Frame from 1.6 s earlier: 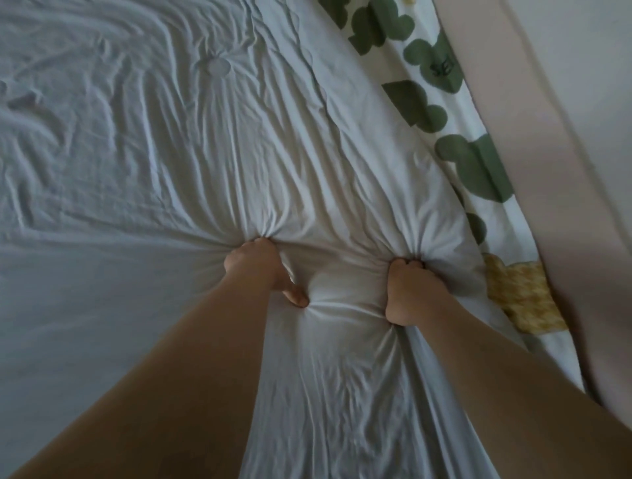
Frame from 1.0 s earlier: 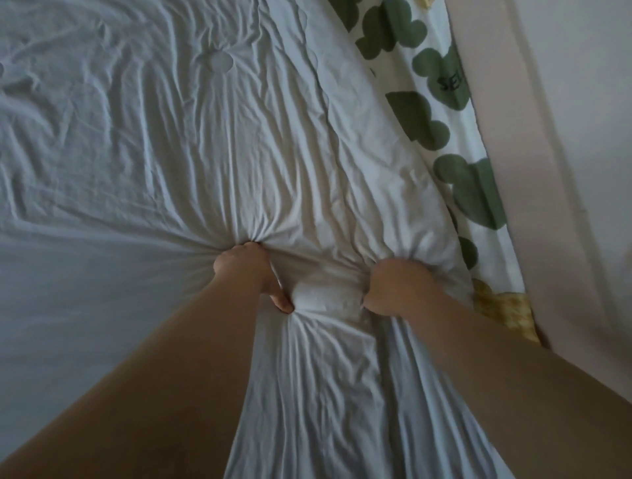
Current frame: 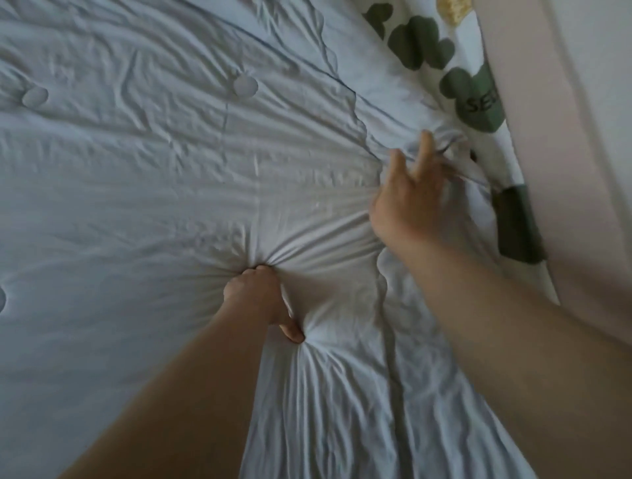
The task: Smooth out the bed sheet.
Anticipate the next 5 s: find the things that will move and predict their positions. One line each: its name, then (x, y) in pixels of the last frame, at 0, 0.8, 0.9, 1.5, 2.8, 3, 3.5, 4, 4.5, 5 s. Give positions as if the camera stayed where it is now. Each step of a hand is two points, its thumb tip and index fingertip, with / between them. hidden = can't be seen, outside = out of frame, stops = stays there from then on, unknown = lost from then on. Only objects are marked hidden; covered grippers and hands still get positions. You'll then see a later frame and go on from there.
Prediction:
light grey quilted bed cover: (232, 222) (250, 160) (253, 147) (248, 129) (264, 132) (258, 136) (261, 132) (261, 108) (249, 91) (249, 88)
left hand: (301, 341)/(265, 276) (330, 173)/(318, 140) (328, 175)/(316, 142) (324, 177)/(313, 148) (322, 176)/(312, 146) (321, 175)/(308, 145) (320, 176)/(308, 146) (325, 166)/(318, 130) (310, 80)/(302, 50) (311, 82)/(303, 53)
right hand: (385, 186)/(399, 153) (359, 200)/(377, 162) (359, 183)/(374, 149) (350, 83)/(373, 85) (338, 110)/(366, 74) (338, 113)/(364, 79) (340, 112)/(364, 78) (345, 112)/(364, 79) (345, 115)/(363, 81) (346, 117)/(364, 84)

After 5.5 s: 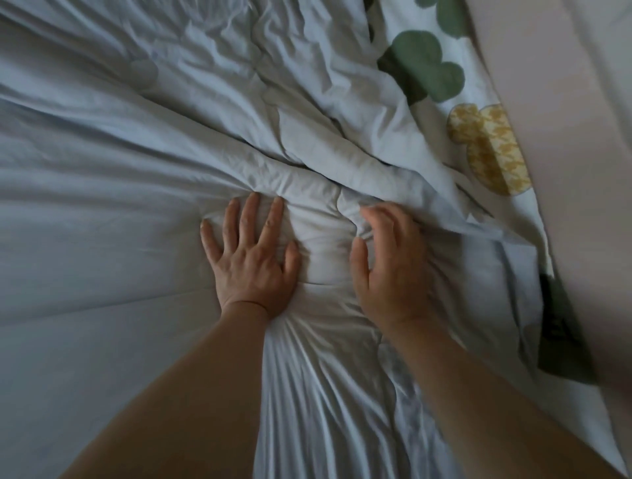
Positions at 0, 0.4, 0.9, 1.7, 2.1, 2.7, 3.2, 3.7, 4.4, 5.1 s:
light grey quilted bed cover: (197, 257) (196, 224) (204, 195) (201, 193) (171, 191) (165, 163) (158, 134) (162, 147) (160, 140) (141, 135)
left hand: (292, 244)/(276, 200) (289, 244)/(275, 200) (291, 245)/(276, 202) (291, 245)/(277, 202) (264, 154)/(246, 112) (264, 161)/(246, 118) (263, 165)/(246, 124) (264, 161)/(247, 122) (264, 168)/(249, 127) (240, 105)/(217, 58)
right hand: (358, 235)/(364, 206) (346, 148)/(375, 144) (404, 98)/(438, 46) (314, 162)/(344, 116) (315, 158)/(340, 116) (315, 160)/(340, 116) (304, 59)/(317, 15) (330, 56)/(349, 22) (287, 79)/(321, 17) (286, 83)/(318, 37)

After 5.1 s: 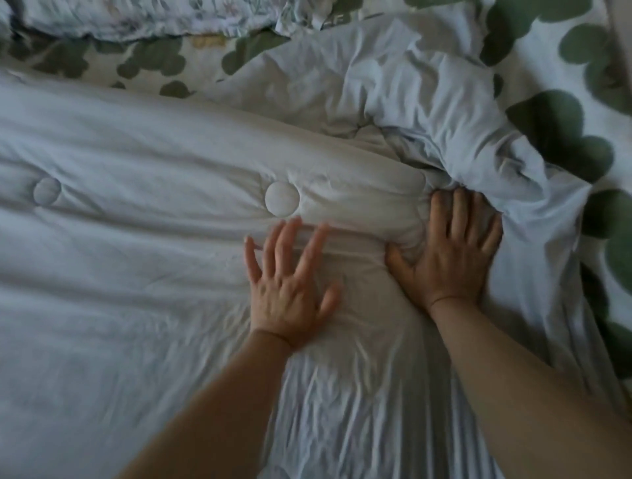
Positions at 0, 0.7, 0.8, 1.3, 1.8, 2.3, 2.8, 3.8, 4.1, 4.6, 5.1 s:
light grey quilted bed cover: (227, 306) (238, 236) (238, 238) (242, 207) (239, 201) (227, 191) (222, 176) (224, 171) stops
left hand: (336, 281)/(320, 225) (328, 233)/(315, 190) (328, 233)/(315, 191) (330, 236)/(318, 190) (330, 235)/(319, 191) (309, 163)/(292, 123) stops
right hand: (390, 246)/(439, 195) (421, 85)/(477, 36) (416, 113)/(476, 74) (503, 43)/(552, 2) (362, 150)/(398, 117) (361, 148)/(395, 115) (363, 8)/(358, 11) (394, 74)/(433, 29) outside (437, 42)/outside (438, 54)/(464, 28)

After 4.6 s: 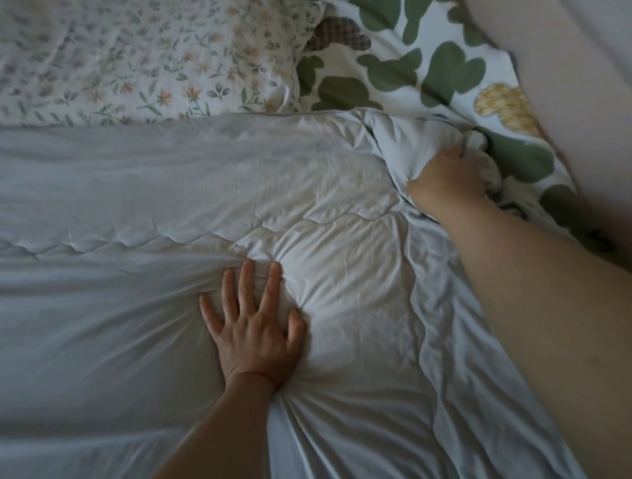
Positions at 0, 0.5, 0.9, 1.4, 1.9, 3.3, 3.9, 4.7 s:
light grey quilted bed cover: (202, 341) (199, 336) (204, 332) (193, 311) (202, 329) outside outside outside
left hand: (295, 313)/(275, 267) (294, 314)/(274, 267) (294, 315)/(274, 267) (297, 316)/(277, 267) (295, 314)/(275, 266) outside outside outside
right hand: (413, 180)/(472, 141) (415, 189)/(434, 165) (478, 109)/(497, 85) (401, 149)/(431, 104) (350, 245)/(374, 209) outside outside outside

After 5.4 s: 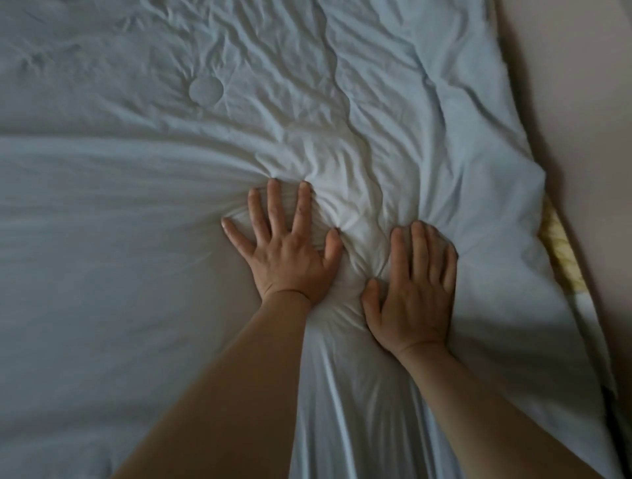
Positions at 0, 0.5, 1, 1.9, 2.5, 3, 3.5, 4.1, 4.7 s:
light grey quilted bed cover: (227, 257) (226, 300) (220, 357) (277, 454) (301, 448) (295, 458) outside outside outside
left hand: (334, 228)/(302, 181) (336, 269)/(311, 219) (331, 369)/(316, 319) outside/(335, 473) outside/(330, 455) outside/(332, 458) outside outside outside
right hand: (374, 277)/(403, 229) (370, 271)/(399, 223) (378, 275)/(402, 229) outside/(412, 466) outside/(407, 461) outside/(407, 461) outside outside outside

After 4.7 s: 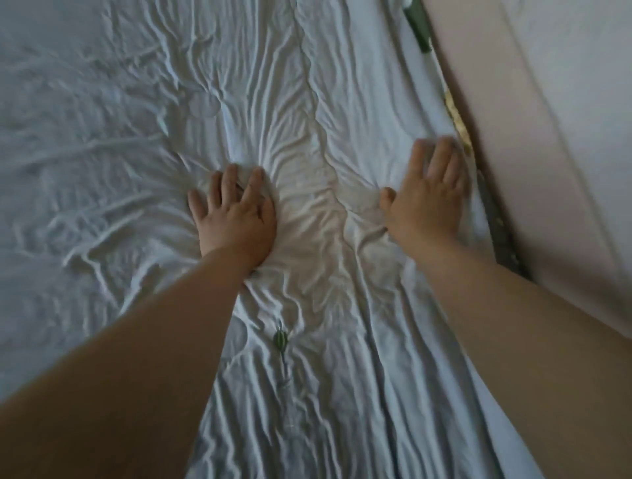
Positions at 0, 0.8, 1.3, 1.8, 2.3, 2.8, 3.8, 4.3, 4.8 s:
light grey quilted bed cover: (217, 163) (227, 249) (236, 282) (255, 309) (234, 382) (255, 477) outside outside outside
white bed sheet with green and yellow pattern: (449, 104) (449, 104) (447, 244) (493, 259) (549, 346) (608, 271) (608, 271) (608, 271) hidden
left hand: (266, 197)/(256, 167) (340, 304)/(311, 261) (442, 331)/(417, 311) (520, 373)/(451, 288) outside outside outside outside outside
right hand: (391, 193)/(425, 149) (437, 240)/(469, 226) (499, 298)/(484, 294) (555, 335)/(545, 306) (538, 435)/(541, 443) outside outside outside outside

